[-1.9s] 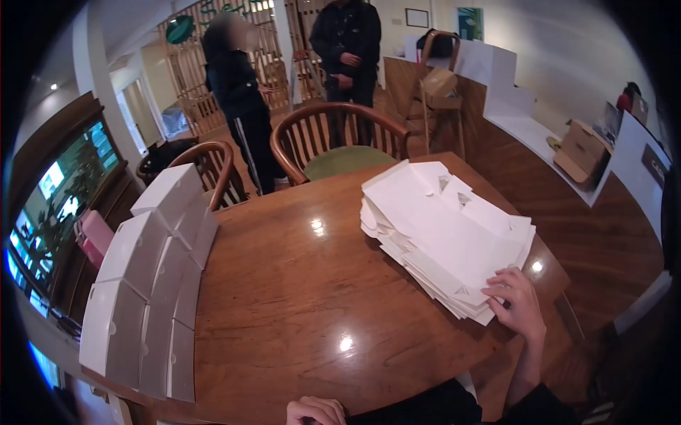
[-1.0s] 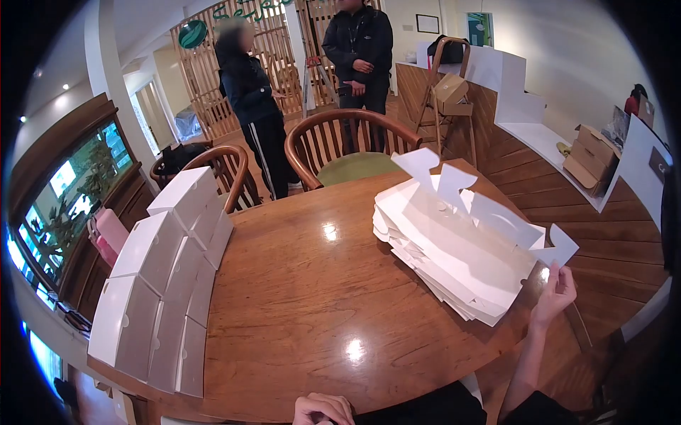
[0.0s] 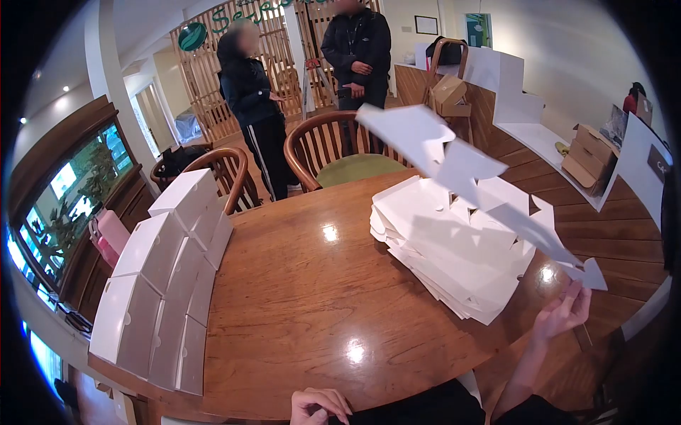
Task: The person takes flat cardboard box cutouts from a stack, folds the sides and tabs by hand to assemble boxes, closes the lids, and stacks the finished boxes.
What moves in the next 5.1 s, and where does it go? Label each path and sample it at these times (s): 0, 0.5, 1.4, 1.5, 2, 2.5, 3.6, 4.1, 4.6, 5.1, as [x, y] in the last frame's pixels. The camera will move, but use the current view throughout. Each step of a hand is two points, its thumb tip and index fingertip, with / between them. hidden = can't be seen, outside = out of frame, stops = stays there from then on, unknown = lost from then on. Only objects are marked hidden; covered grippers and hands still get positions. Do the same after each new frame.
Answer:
white cardboard box cutout: [479, 191] [336, 328] [331, 320] [331, 321] [329, 320] [323, 320] [301, 341] [307, 342] [305, 345] [312, 345]
left hand: [327, 414]/[343, 418] [273, 379]/[295, 350] [279, 383]/[298, 365] [280, 383]/[298, 363] [274, 380]/[294, 355] [297, 393]/[242, 355] [341, 370]/[333, 373] [347, 378]/[355, 374] [359, 378]/[363, 371] [359, 381]/[371, 366]
right hand: [578, 280]/[574, 275] [396, 390]/[387, 387] [349, 419]/[346, 415] [352, 418]/[340, 412] [352, 419]/[344, 410] [385, 393]/[369, 391] [388, 376]/[390, 367] [399, 352]/[408, 353] [382, 371]/[389, 368] [388, 370]/[391, 368]

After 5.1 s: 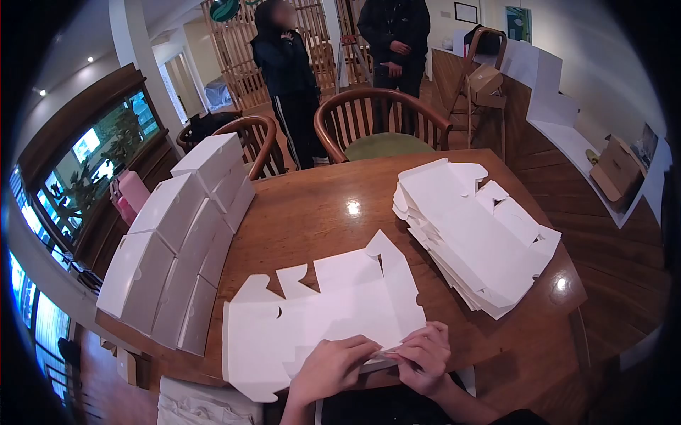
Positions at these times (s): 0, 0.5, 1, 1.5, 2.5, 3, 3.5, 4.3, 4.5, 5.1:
left hand: [360, 359]/[375, 346] [360, 362]/[374, 349] [366, 354]/[368, 349] [348, 364]/[347, 360] [351, 364]/[363, 351] [334, 374]/[328, 356] [311, 373]/[313, 367] [326, 366]/[321, 366] [331, 363]/[326, 361] [291, 374]/[288, 367]
right hand: [391, 352]/[394, 351] [390, 355]/[385, 353] [385, 355]/[386, 354] [392, 353]/[384, 349] [387, 361]/[377, 356] [382, 356]/[377, 349] [385, 359]/[374, 357] [385, 353]/[376, 352] stops

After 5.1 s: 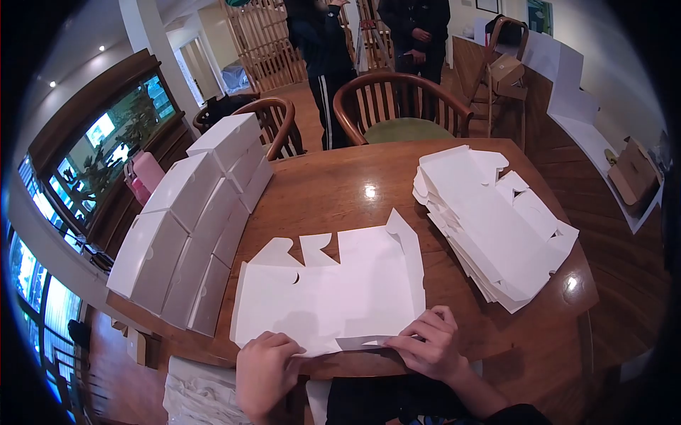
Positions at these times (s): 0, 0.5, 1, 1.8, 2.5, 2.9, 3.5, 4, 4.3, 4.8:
white cardboard box cutout: [334, 294] [337, 288] [333, 282] [341, 274] [343, 277] [343, 278] [344, 276] [348, 271] stops
left hand: [301, 358]/[299, 351] [319, 342]/[317, 340] [337, 342]/[337, 342] [363, 344]/[360, 345] [364, 347]/[361, 347] [362, 354]/[357, 352] [370, 349]/[359, 353] [382, 339]/[398, 322] [386, 342]/[398, 328] [380, 347]/[414, 315]
right hand: [394, 339]/[389, 339] [395, 336]/[392, 337] [394, 339]/[392, 337] [397, 342]/[389, 338] [394, 344]/[390, 342] [395, 348]/[388, 345] [401, 347]/[394, 344] [401, 351]/[397, 345] [401, 349]/[401, 340] [399, 343]/[403, 336]

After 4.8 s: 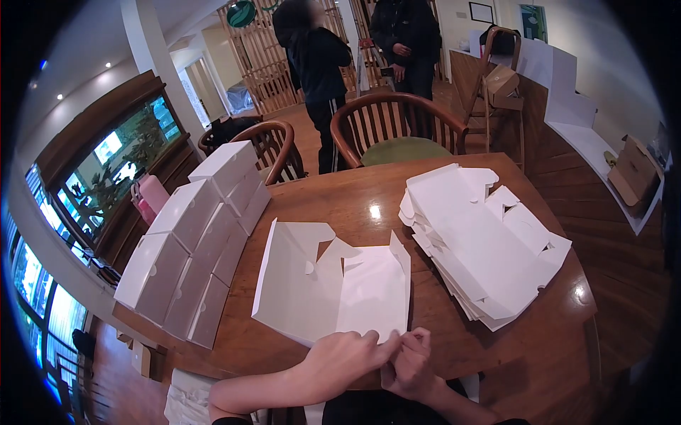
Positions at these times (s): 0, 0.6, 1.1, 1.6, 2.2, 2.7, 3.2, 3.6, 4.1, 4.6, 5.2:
white cardboard box cutout: [331, 292] [315, 296] [315, 300] [308, 301] [317, 299] [318, 297] [324, 291] [312, 293] [314, 304] [319, 299] [324, 298]
left hand: [358, 361]/[390, 332] [361, 368]/[431, 329] [330, 362]/[326, 360] [335, 356]/[334, 352] [335, 364]/[343, 358] [349, 363]/[345, 358] [340, 359]/[331, 354] [309, 352]/[301, 354] [284, 352]/[283, 343] [273, 343]/[269, 312] [365, 385]/[355, 363]
right hand: [380, 359]/[383, 352] [360, 360]/[366, 349] [355, 357]/[362, 354] [365, 358]/[361, 351] [379, 359]/[359, 352] [375, 363]/[355, 352] [351, 373]/[335, 360] [342, 388]/[336, 370] [399, 349]/[438, 294] [401, 343]/[411, 317] [382, 377]/[378, 361]

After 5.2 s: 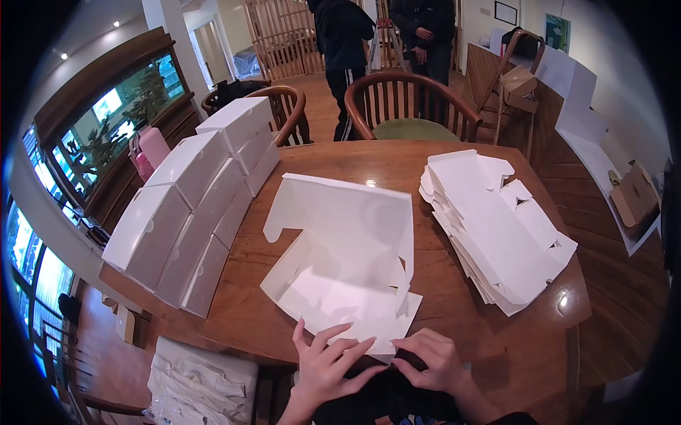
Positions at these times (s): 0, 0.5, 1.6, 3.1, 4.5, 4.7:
white cardboard box cutout: [343, 268] [365, 265] [373, 267] [383, 264] [393, 263] [391, 264]
left hand: [378, 364]/[371, 340] [353, 369]/[365, 365] [338, 379]/[342, 373] [340, 321]/[332, 321] [361, 329]/[363, 322] [359, 328]/[360, 321]
right hand: [397, 357]/[396, 340] [382, 338]/[372, 317] [410, 331]/[420, 323] [408, 327]/[404, 324] [406, 341]/[404, 334] [409, 350]/[405, 336]

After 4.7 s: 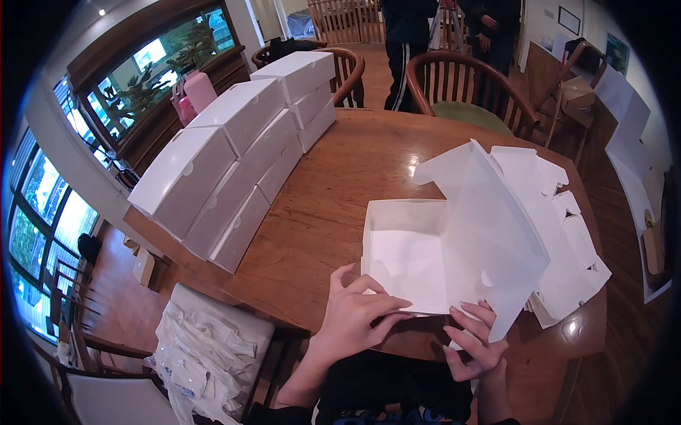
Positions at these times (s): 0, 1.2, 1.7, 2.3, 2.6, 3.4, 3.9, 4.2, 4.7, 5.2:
left hand: [402, 311]/[405, 305] [404, 323]/[416, 318] [411, 318]/[414, 312] [407, 316]/[418, 313] [406, 317]/[418, 314] [401, 326]/[423, 320] [396, 333]/[425, 321] [396, 334]/[419, 319] [398, 332]/[421, 323] [408, 318]/[425, 307]
right hand: [446, 344]/[447, 329] [458, 333]/[455, 316] [460, 319]/[459, 313] [459, 317]/[457, 311] [457, 326]/[453, 315] [455, 328]/[450, 327] [447, 337]/[445, 320] [446, 336]/[442, 319] [431, 339]/[426, 325] [431, 330]/[426, 316]

